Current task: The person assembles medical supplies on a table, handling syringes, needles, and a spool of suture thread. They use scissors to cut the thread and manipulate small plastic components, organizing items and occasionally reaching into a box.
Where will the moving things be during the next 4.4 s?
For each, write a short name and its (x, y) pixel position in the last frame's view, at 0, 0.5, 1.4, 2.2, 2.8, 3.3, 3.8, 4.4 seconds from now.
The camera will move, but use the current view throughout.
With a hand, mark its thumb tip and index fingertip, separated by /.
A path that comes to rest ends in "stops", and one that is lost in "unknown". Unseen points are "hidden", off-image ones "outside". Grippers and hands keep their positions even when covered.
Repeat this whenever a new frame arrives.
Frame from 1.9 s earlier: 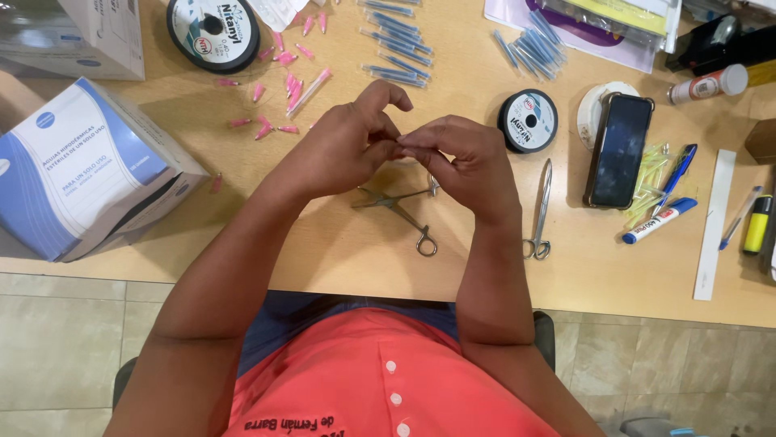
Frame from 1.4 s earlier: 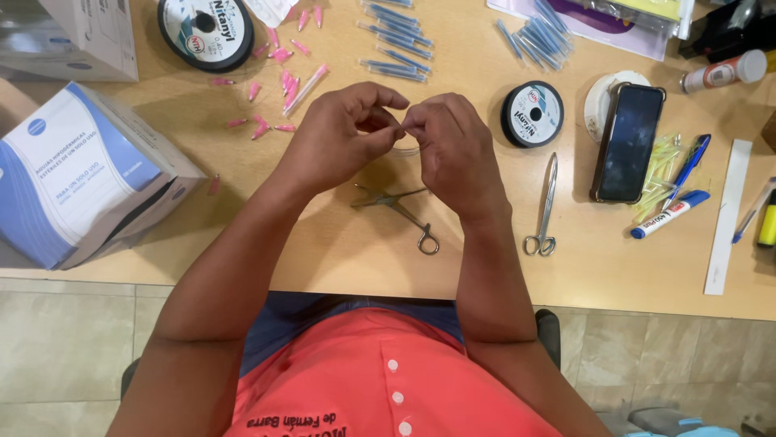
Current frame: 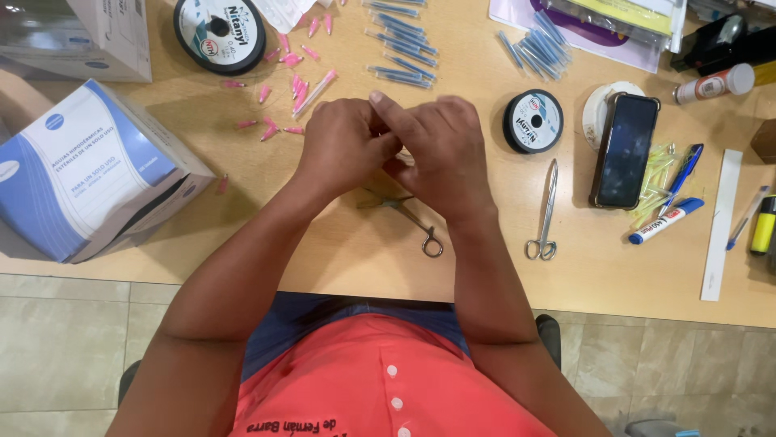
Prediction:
blue suture coil with clear sleeve: (401, 153) (406, 144) (400, 127) (399, 129) (400, 135) (448, 109) (431, 113) (424, 115)
left hand: (395, 133)/(394, 145) (397, 121)/(398, 131) (387, 125)/(393, 126) (393, 134)/(397, 128) (350, 145)/(342, 147) (409, 100)/(412, 92) (409, 112)/(416, 106) (408, 114)/(412, 115)
right hand: (384, 146)/(378, 96) (387, 146)/(392, 102) (393, 129)/(394, 112) (414, 118)/(405, 125) (408, 123)/(406, 126) (462, 100)/(460, 107) (444, 103)/(444, 111) (436, 104)/(435, 112)

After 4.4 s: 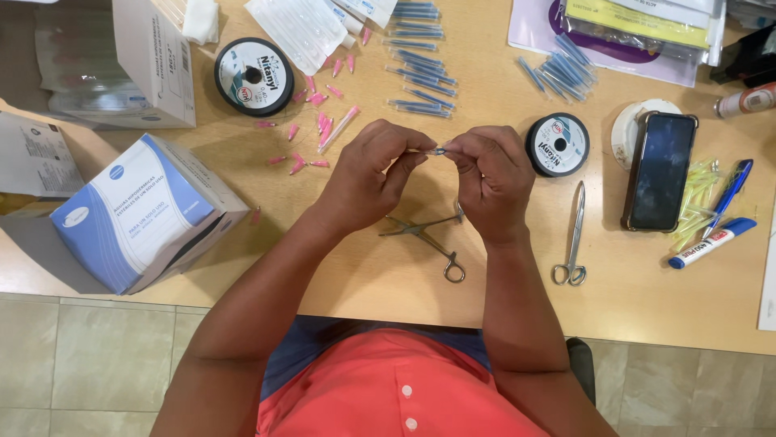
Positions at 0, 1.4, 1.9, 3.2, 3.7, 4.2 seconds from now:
right hand: (449, 141)/(449, 148) (446, 145)/(446, 150) (444, 148)/(444, 151) (430, 165)/(439, 151) (440, 163)/(450, 133) (421, 185)/(442, 126)

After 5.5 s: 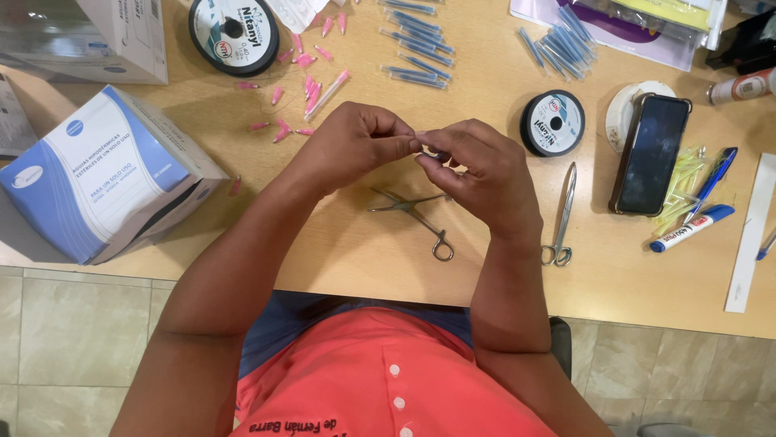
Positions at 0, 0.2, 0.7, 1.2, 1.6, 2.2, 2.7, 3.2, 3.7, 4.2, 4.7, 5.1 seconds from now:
blue suture coil with clear sleeve: (428, 149) (425, 150) (420, 141) (420, 134) (429, 124) (424, 145) (426, 148) (426, 148) (423, 143) (430, 131) stops
left hand: (418, 143)/(421, 145) (418, 147)/(419, 148) (416, 140)/(422, 137) (413, 132)/(428, 99) (414, 122)/(427, 113) (417, 142)/(418, 147) (419, 146)/(423, 149) (417, 141)/(424, 143) (420, 140)/(430, 140) (420, 140)/(429, 129) stops
right hand: (418, 151)/(421, 140) (421, 151)/(423, 145) (424, 137)/(423, 139) (426, 129)/(425, 131) (425, 138)/(444, 99) (417, 148)/(424, 128) (422, 152)/(427, 141) (431, 150)/(435, 145) (423, 139)/(428, 139) (433, 132)/(441, 123) (428, 138)/(432, 132) (428, 133)/(432, 134)

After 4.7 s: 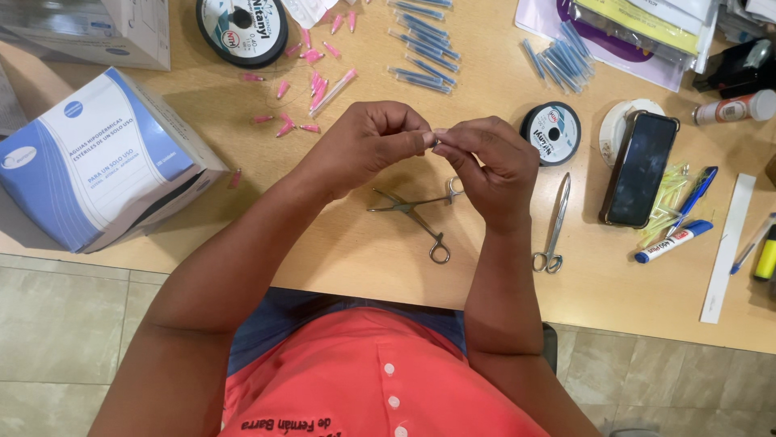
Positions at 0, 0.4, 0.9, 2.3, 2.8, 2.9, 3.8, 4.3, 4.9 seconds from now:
blue suture coil with clear sleeve: (434, 138) (435, 138) (435, 141) (442, 137) (417, 95) (416, 90) (412, 92) stops
hypodermic needle with pink hub: (333, 92) (333, 92) (333, 92) (333, 92) hidden hidden hidden hidden (435, 133)
left hand: (428, 139)/(431, 140) (431, 140)/(434, 135) (429, 144)/(438, 138) (434, 142)/(429, 105) (352, 66)/(341, 42) (357, 92)/(340, 74) (407, 114)/(419, 109) (422, 135)/(427, 136) (411, 133)/(436, 130)
right hand: (437, 142)/(441, 136) (437, 137)/(441, 138) (438, 135)/(443, 136) (444, 138)/(448, 132) (435, 122)/(433, 113) (433, 118)/(435, 101) (423, 115)/(418, 114) (448, 125)/(441, 154) (452, 124)/(448, 151)

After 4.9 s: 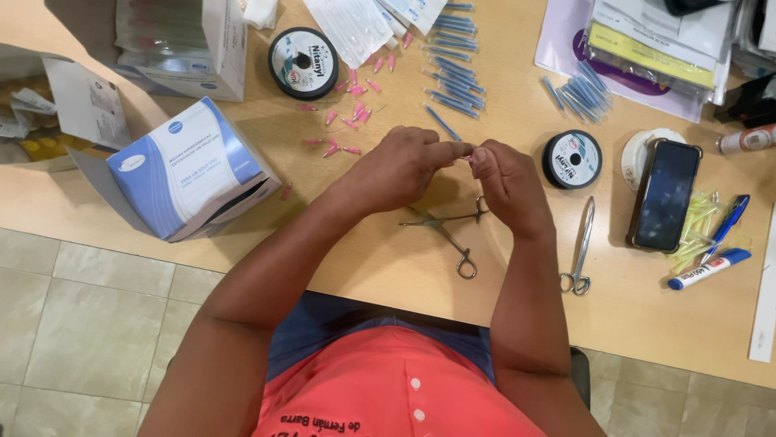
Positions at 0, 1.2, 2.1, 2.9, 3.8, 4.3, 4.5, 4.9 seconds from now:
black Nitanyl thread spool: (572, 159) (576, 149) (498, 154) outside outside stops
Nitanyl spool of blue thread: (303, 63) (303, 63) (303, 63) (296, 57) (305, 63) (326, 23) (420, 14) (550, 147)
hypodermic needle with pink hub: (464, 158) (438, 162) stops
left hand: (444, 156)/(465, 154) (421, 156)/(424, 156) (462, 165)/(456, 122) (325, 84)/(317, 70) (328, 83)/(308, 71) (357, 58)/(323, 39) (374, 70)/(367, 57) (407, 81)/(387, 53)
right hand: (480, 148)/(476, 173) (550, 162)/(594, 120) (458, 184)/(513, 121) outside (301, 27)/(311, 30) (338, 7)/(354, 19) (447, 6)/(436, 14) (595, 131)/(562, 114)

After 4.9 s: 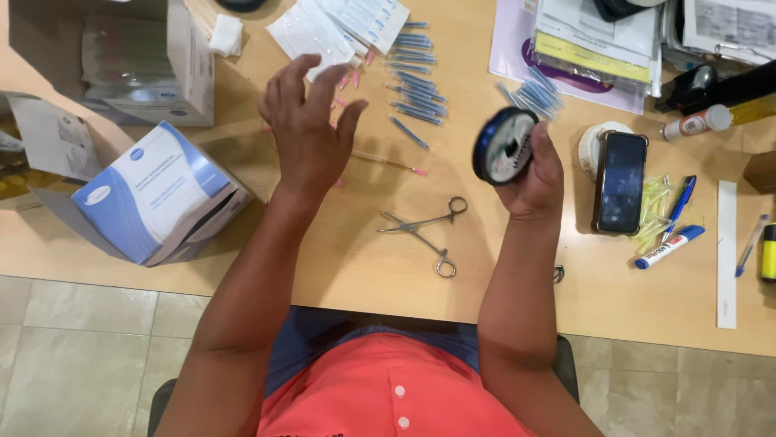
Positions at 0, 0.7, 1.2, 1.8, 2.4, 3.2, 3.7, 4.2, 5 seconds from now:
Nitanyl spool of blue thread: (506, 146) (567, 188) (614, 244) (614, 246) (504, 181) stops
thin strand of suture thread: hidden hidden hidden (503, 124) (450, 126) (477, 122) (449, 139) (424, 135) (437, 137)
left hand: (365, 96)/(343, 71) (406, 97)/(394, 107) (423, 118)/(457, 89) (428, 44)/(433, 36) (428, 135)/(430, 129) (372, 126)/(377, 125) (409, 133)/(408, 135) (394, 125)/(388, 139) (431, 146)/(436, 137)
right hand: (542, 126)/(513, 115) (592, 154)/(550, 174) (637, 216)/(590, 241) (647, 213)/(593, 237) (493, 159)/(509, 157) (611, 132)/(611, 128) (510, 143)/(519, 102) (463, 146)/(458, 142) (436, 147)/(433, 146)

